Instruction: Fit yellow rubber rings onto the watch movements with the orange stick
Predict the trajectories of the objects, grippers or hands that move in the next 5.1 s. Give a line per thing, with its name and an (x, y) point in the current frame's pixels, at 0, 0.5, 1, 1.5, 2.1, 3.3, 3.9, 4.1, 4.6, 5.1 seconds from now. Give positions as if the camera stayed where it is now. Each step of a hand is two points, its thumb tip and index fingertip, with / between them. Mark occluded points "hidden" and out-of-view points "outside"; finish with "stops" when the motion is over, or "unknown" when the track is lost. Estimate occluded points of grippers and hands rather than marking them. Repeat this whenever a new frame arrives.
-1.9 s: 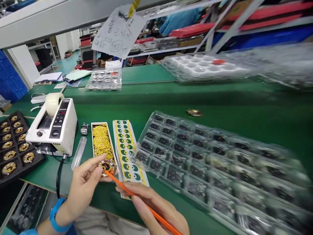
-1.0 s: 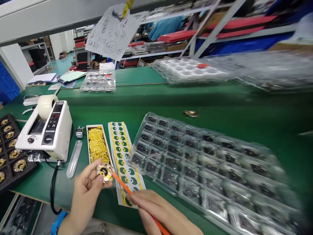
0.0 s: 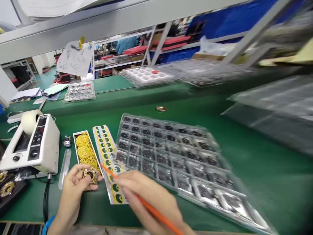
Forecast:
orange stick: (142, 200) (123, 169) (102, 163) (104, 162) (98, 164) (127, 132) (108, 171) (115, 176) (113, 150) (110, 154)
round gold watch case: (89, 175) (80, 161) (88, 157) (90, 160) (75, 146) (89, 157) (89, 159) (92, 163) (91, 159) (93, 159)
clear plastic tray of watch movements: (174, 160) (174, 160) (174, 160) (174, 160) (174, 160) (167, 153) (162, 151) stops
small dark watch movement: hidden hidden hidden hidden hidden hidden (90, 161) (92, 168) (97, 154) (94, 160)
left hand: (93, 173)/(89, 168) (87, 159)/(84, 156) (93, 163)/(91, 151) (92, 165)/(94, 152) (83, 148)/(74, 140) (91, 155)/(91, 154) (90, 157)/(88, 171) (91, 163)/(88, 177) (94, 160)/(96, 149) (99, 166)/(99, 151)
right hand: (123, 187)/(110, 185) (108, 157)/(107, 170) (96, 155)/(92, 158) (97, 159)/(98, 165) (102, 163)/(97, 163) (132, 133)/(129, 134) (99, 166)/(92, 162) (104, 168)/(97, 168) (102, 152)/(101, 158) (98, 157)/(100, 164)

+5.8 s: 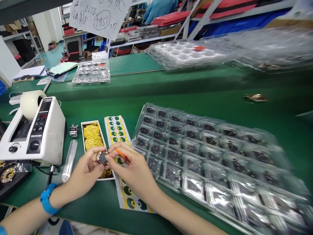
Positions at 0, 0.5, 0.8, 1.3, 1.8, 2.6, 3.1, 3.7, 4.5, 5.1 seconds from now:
orange stick: (121, 154) (115, 155) (130, 160) (125, 174) (122, 173) (122, 178) (118, 176) (129, 160) (125, 168) (123, 167)
round gold watch case: (103, 158) (102, 160) (101, 161) (103, 162) (101, 163) (101, 165) (100, 164) (97, 165) (100, 165) (102, 165)
left hand: (112, 165)/(108, 151) (107, 158)/(104, 155) (102, 160)/(103, 162) (111, 161)/(98, 161) (110, 162)/(107, 156) (107, 166)/(108, 158) (106, 165)/(108, 159) (110, 163)/(100, 163) (113, 165)/(105, 168) (111, 162)/(103, 163)
right hand: (109, 155)/(109, 162) (106, 157)/(108, 163) (112, 158)/(111, 163) (111, 158)/(107, 160) (111, 161)/(105, 162) (110, 168)/(103, 164) (107, 165)/(103, 164) (113, 159)/(112, 167) (109, 163)/(120, 183) (107, 165)/(117, 175)

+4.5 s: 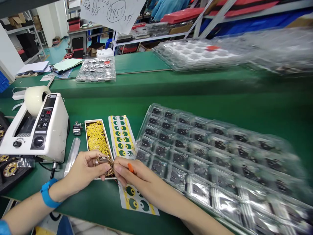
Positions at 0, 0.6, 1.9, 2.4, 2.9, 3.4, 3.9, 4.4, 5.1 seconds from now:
orange stick: (131, 168) (127, 168) (133, 175) (136, 168) (135, 167) (134, 162) (135, 162) (132, 161) (128, 167)
round gold watch case: (104, 164) (107, 164) (106, 170) (106, 163) (108, 163) (113, 161) (112, 166) (111, 164) (107, 168)
left hand: (119, 165)/(109, 167) (117, 162)/(107, 162) (98, 172)/(105, 173) (25, 169)/(44, 165) (35, 168)/(35, 181) (112, 164)/(101, 177) (113, 166)/(99, 177) (107, 164)/(96, 174) (118, 176)/(121, 161)
right hand: (114, 162)/(125, 183) (111, 165)/(121, 174) (118, 171)/(112, 174) (112, 167)/(113, 174) (116, 166)/(114, 170) (122, 158)/(122, 167) (122, 162)/(120, 170) (119, 160)/(119, 169) (118, 163)/(118, 169)

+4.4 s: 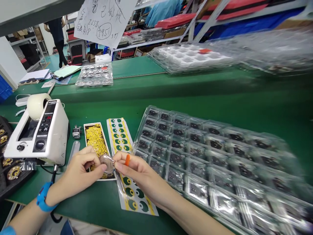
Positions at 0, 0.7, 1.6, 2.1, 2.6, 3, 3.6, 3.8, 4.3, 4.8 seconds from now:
orange stick: (127, 161) (123, 166) (111, 155) (107, 150) (142, 149) (151, 157) (132, 183) (123, 184) (133, 180) (157, 174)
round gold watch case: (107, 164) (104, 168) (118, 130) (126, 111) stops
round gold watch case: hidden hidden hidden hidden hidden (99, 145) (97, 146) (97, 145) (104, 152) (100, 156)
left hand: (104, 165)/(95, 174) (115, 176)/(117, 162) (17, 206)/(27, 193) outside unknown

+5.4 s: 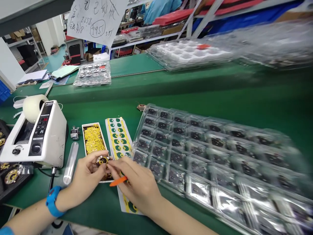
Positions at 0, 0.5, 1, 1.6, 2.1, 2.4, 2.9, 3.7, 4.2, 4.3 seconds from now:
orange stick: (120, 181) (123, 163) (129, 163) (158, 164) (226, 139) (219, 139) (191, 128) (125, 186) (138, 153) (136, 154)
round gold watch case: (103, 163) (108, 164) (89, 143) (90, 146) (91, 146) (91, 147) (101, 156) (101, 158) (107, 156) (108, 158)
clear plastic tray of watch movements: (210, 161) (210, 161) (210, 161) (210, 161) (209, 166) (209, 165) (206, 168) (208, 161) stops
left hand: (108, 164)/(109, 155) (109, 171)/(114, 154) (93, 151)/(90, 137) (94, 150)/(89, 138) (95, 148)/(89, 137) (95, 150)/(91, 139) (106, 159)/(107, 152) (108, 160)/(104, 168) (109, 165)/(110, 145) (109, 166)/(112, 147)
right hand: (113, 165)/(109, 166) (116, 160)/(112, 164) (115, 166)/(118, 172) (154, 154)/(143, 155) (223, 139)/(215, 143) (216, 140)/(213, 143) (169, 136)/(176, 139) (117, 175)/(103, 170) (114, 155)/(116, 160) (113, 155)/(115, 161)

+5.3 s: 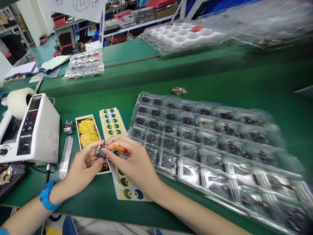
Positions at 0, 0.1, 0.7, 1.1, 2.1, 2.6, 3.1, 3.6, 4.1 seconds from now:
orange stick: (119, 148) (115, 149) (110, 148) (121, 177) (115, 166) (114, 164) (120, 173) (122, 167) (118, 159)
round gold watch case: (101, 151) (100, 151) (98, 152) (94, 154) (95, 155) (95, 155) (93, 157) (94, 155) (101, 155)
left hand: (109, 160)/(107, 144) (108, 155)/(105, 145) (103, 150)/(99, 145) (102, 154)/(94, 152) (103, 156)/(102, 151) (102, 153)/(97, 153) (103, 158)/(95, 156) (104, 156)/(97, 159) (95, 160)/(103, 149)
right hand: (105, 148)/(106, 154) (105, 148)/(105, 154) (101, 147)/(103, 152) (104, 161)/(97, 160) (103, 155)/(100, 155) (102, 154)/(98, 154) (103, 156)/(101, 163) (102, 155)/(113, 170) (99, 152)/(108, 165)

